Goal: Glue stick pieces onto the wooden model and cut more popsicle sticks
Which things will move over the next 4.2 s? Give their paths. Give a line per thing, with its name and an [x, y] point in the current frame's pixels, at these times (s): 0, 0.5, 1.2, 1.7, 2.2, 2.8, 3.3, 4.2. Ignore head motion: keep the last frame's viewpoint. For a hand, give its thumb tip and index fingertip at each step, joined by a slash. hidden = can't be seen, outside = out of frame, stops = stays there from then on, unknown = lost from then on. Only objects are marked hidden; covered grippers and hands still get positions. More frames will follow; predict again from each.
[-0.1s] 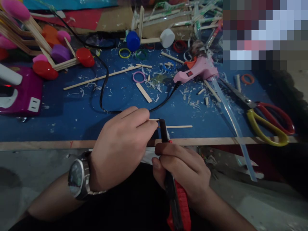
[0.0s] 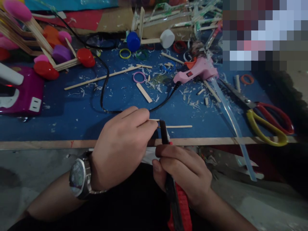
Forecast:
red and black utility knife: [173, 181] [171, 182] [173, 180] [169, 186] [169, 185] [166, 179] [167, 187] [165, 176]
left hand: [148, 127]/[150, 139] [148, 126]/[149, 140] [152, 126]/[151, 137] [150, 127]/[151, 134] [151, 126]/[152, 132] [151, 127]/[151, 134] stops
right hand: [157, 157]/[158, 171] [156, 160]/[157, 173] [158, 156]/[160, 171] [155, 164]/[156, 180] [154, 159]/[157, 176] [153, 159]/[157, 178] [152, 160]/[155, 179] [153, 156]/[156, 175]

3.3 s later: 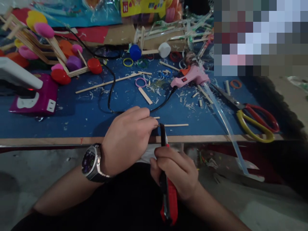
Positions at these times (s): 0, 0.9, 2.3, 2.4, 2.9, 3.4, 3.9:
red and black utility knife: [167, 175] [165, 166] hidden hidden [238, 76] [239, 69] [191, 111]
thin wooden stick: [165, 125] [164, 124] [160, 125] [160, 125] [161, 125] [178, 124] hidden
left hand: [151, 123]/[152, 131] [151, 123]/[152, 131] [152, 124]/[152, 128] [152, 124]/[153, 128] [151, 123]/[151, 129] [158, 118]/[156, 124] unknown
right hand: [153, 153]/[156, 169] [154, 149]/[157, 166] [264, 155]/[269, 165] [307, 112]/outside [246, 70]/[232, 65] [246, 65]/[235, 58] [203, 106]/[184, 99]

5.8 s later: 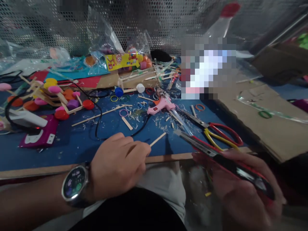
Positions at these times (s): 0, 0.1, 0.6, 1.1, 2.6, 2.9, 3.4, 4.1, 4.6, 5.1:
red and black utility knife: hidden [215, 161] [193, 165] [176, 161] [168, 166] [168, 167] [167, 168] [164, 168] [164, 170] [164, 172]
thin wooden stick: [152, 144] [155, 141] [148, 142] [146, 141] [147, 144] stops
left hand: [141, 152]/[145, 156] [147, 150]/[151, 152] [145, 145]/[146, 146] [137, 145]/[139, 143] [137, 152]/[143, 150] [138, 152]/[143, 150] [137, 152]/[142, 149] [150, 162]/[144, 144] [141, 160]/[145, 144] [145, 163]/[145, 145]

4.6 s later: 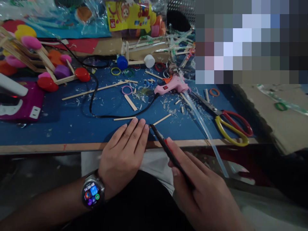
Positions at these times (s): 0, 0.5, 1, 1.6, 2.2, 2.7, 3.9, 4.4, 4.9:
red and black utility knife: [171, 155] [170, 156] [171, 156] [168, 151] [170, 153] [169, 153] [171, 154] [172, 158] [206, 132]
left hand: [143, 143]/[149, 126] [148, 147]/[149, 127] [149, 147]/[150, 128] [148, 146]/[148, 126] [149, 146]/[150, 127] [148, 147]/[149, 127] [149, 147]/[149, 127] [149, 148]/[151, 128] [152, 147]/[152, 126]
right hand: [176, 166]/[165, 138] [177, 168]/[165, 139] [180, 169]/[166, 140] [177, 164]/[163, 136] [179, 165]/[164, 137] [180, 166]/[163, 136] [183, 169]/[166, 139] [185, 175]/[167, 143] [217, 146]/[203, 118]

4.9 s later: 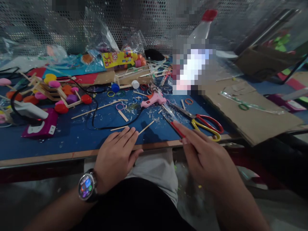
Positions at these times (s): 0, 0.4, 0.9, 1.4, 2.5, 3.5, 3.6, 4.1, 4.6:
red and black utility knife: [180, 133] [172, 114] [145, 102] [127, 103] stops
thin wooden stick: [141, 133] [139, 136] [142, 130] [125, 96] [123, 111] [120, 114] stops
left hand: [141, 148]/[140, 132] [135, 139]/[136, 140] [130, 126]/[128, 131] [113, 99]/[114, 102] [118, 113]/[118, 120] [119, 115]/[118, 123] stops
right hand: [183, 141]/[172, 122] [175, 119]/[166, 105] [148, 103]/[138, 97] [131, 74]/[128, 85] [121, 109]/[127, 117] [118, 111]/[127, 121] stops

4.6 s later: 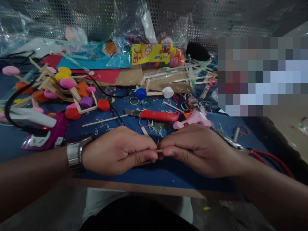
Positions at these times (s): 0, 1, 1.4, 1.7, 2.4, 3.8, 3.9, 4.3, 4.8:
thin wooden stick: [159, 151] [159, 151] [159, 151] [160, 158] [156, 146] [147, 138] [144, 135] [137, 127] [140, 126]
thin wooden stick half: hidden hidden hidden hidden hidden [174, 135] [176, 130] [175, 126] [155, 131]
left hand: [160, 158]/[151, 165] [157, 156]/[154, 166] [157, 155]/[154, 164] [158, 160]/[153, 171] [160, 154]/[156, 159] [155, 141]/[148, 148] [155, 139]/[148, 146] [144, 126]/[147, 137] [144, 124]/[145, 138]
right hand: [164, 155]/[166, 163] [162, 152]/[160, 163] [162, 152]/[162, 164] [163, 158]/[164, 172] [163, 145]/[164, 158] [164, 137]/[160, 139] [166, 132]/[161, 134] [165, 130]/[162, 129] [161, 127]/[155, 125]

